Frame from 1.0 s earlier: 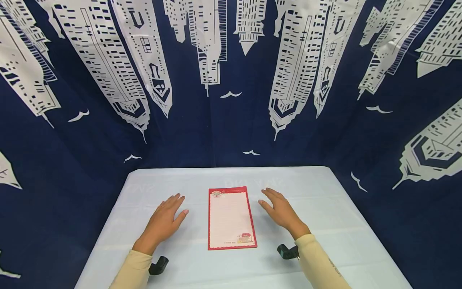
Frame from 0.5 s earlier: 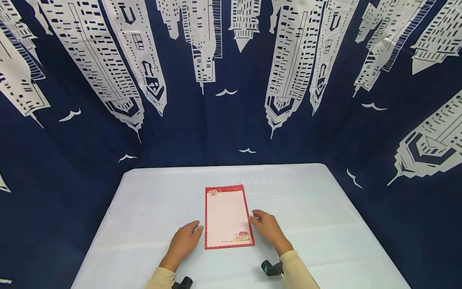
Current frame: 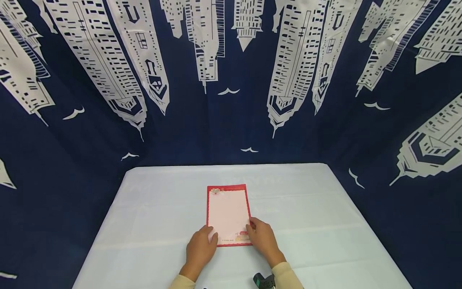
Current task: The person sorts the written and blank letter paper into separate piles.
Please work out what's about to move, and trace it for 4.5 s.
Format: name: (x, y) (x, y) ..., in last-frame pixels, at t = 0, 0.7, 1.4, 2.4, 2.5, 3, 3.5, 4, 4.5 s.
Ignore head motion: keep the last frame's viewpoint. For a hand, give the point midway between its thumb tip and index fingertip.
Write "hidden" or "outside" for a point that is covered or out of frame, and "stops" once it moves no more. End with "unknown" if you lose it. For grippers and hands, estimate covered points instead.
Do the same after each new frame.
blank red-bordered letter paper: (229, 214) (228, 214) (194, 210) (175, 219) stops
written red-bordered letter paper: hidden hidden (228, 211) (228, 211) (228, 211) (228, 211) (227, 215) (229, 216) (244, 210)
left hand: (219, 232) (213, 229) (176, 230) (154, 237) (159, 235) (207, 227) (216, 229) (213, 227) (228, 222)
right hand: (253, 223) (254, 219) (219, 216) (214, 219) (222, 217) (251, 218) (252, 220) (254, 217) (271, 215)

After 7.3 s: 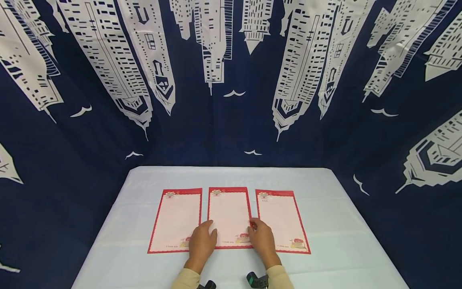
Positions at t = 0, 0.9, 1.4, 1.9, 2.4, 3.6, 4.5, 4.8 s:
blank red-bordered letter paper: (230, 217) (223, 215) (193, 212) (170, 219) stops
written red-bordered letter paper: hidden hidden (227, 214) (227, 214) (227, 214) (229, 218) (237, 218) (255, 215)
left hand: (219, 226) (210, 222) (182, 222) (156, 231) (155, 233) (216, 226) (219, 228) (238, 225)
right hand: (253, 224) (252, 220) (224, 216) (202, 221) (202, 224) (255, 225) (263, 226) (283, 223)

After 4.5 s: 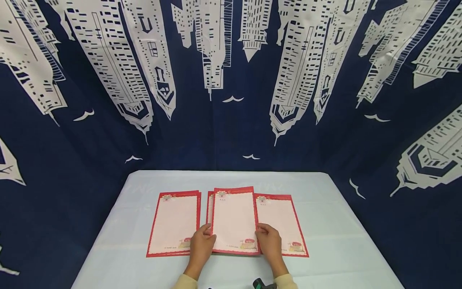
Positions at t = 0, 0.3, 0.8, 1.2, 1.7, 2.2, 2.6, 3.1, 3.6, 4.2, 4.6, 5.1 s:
written red-bordered letter paper: (235, 220) (253, 217) (275, 220) stops
blank red-bordered letter paper: (210, 211) (210, 211) (210, 211) (210, 211) (210, 211) (210, 211) (210, 211) (228, 213) (219, 215) (189, 216) (177, 219) (173, 221)
left hand: (218, 230) (236, 227) (259, 232) (266, 237) (259, 226) (219, 221) (214, 226) (215, 227) (203, 226) (170, 228) (157, 232) (150, 234)
right hand: (261, 228) (281, 226) (303, 228) (308, 230) (301, 225) (265, 222) (251, 225) (251, 223) (244, 220) (215, 220) (203, 223) (205, 222)

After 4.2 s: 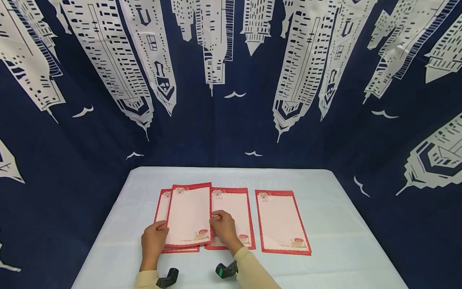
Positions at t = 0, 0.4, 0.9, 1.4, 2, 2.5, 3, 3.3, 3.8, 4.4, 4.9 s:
blank red-bordered letter paper: (190, 214) (178, 217) (174, 218) stops
written red-bordered letter paper: (232, 211) (232, 211) (232, 211) (232, 211) (232, 211) (230, 218) (237, 222) (255, 220) (273, 220) (277, 222) (278, 220)
left hand: (171, 225) (158, 230) (152, 231) (179, 220) (214, 224) (217, 227) (221, 227) (238, 225) (258, 224) (255, 229) (218, 223)
right hand: (216, 218) (204, 221) (207, 220) (236, 216) (253, 222) (254, 223) (264, 222) (283, 223) (303, 223) (305, 224) (272, 221)

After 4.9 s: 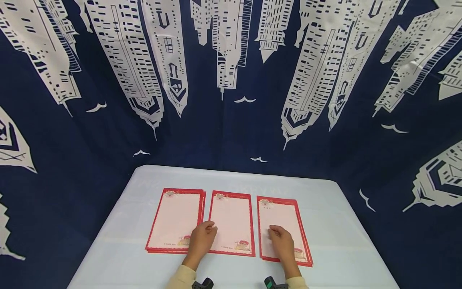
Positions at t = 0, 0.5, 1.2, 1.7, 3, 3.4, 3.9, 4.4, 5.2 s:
blank red-bordered letter paper: (231, 222) (231, 222) (232, 221) (225, 215) (178, 219) stops
left hand: (221, 226) (217, 229) (216, 229) (206, 226) (156, 231) (171, 227) (205, 226) (218, 229) (221, 228)
right hand: (276, 228) (254, 230) (255, 229) (249, 225) (207, 227) (226, 226) (253, 229) (255, 231) (264, 226)

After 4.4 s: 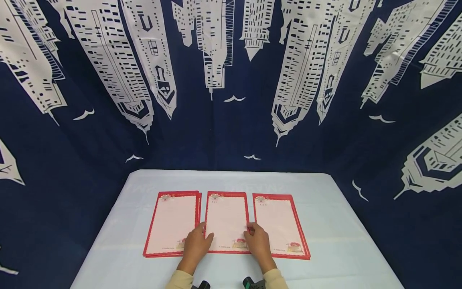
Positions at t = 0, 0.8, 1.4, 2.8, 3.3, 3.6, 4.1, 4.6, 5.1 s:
written red-bordered letter paper: (228, 221) (231, 219) (258, 216) (274, 223) stops
left hand: (214, 229) (216, 228) (242, 223) (244, 226) (217, 221) (211, 225) (213, 226) (212, 226) (216, 227)
right hand: (250, 228) (259, 223) (288, 221) (300, 226) (268, 222) (253, 223) stops

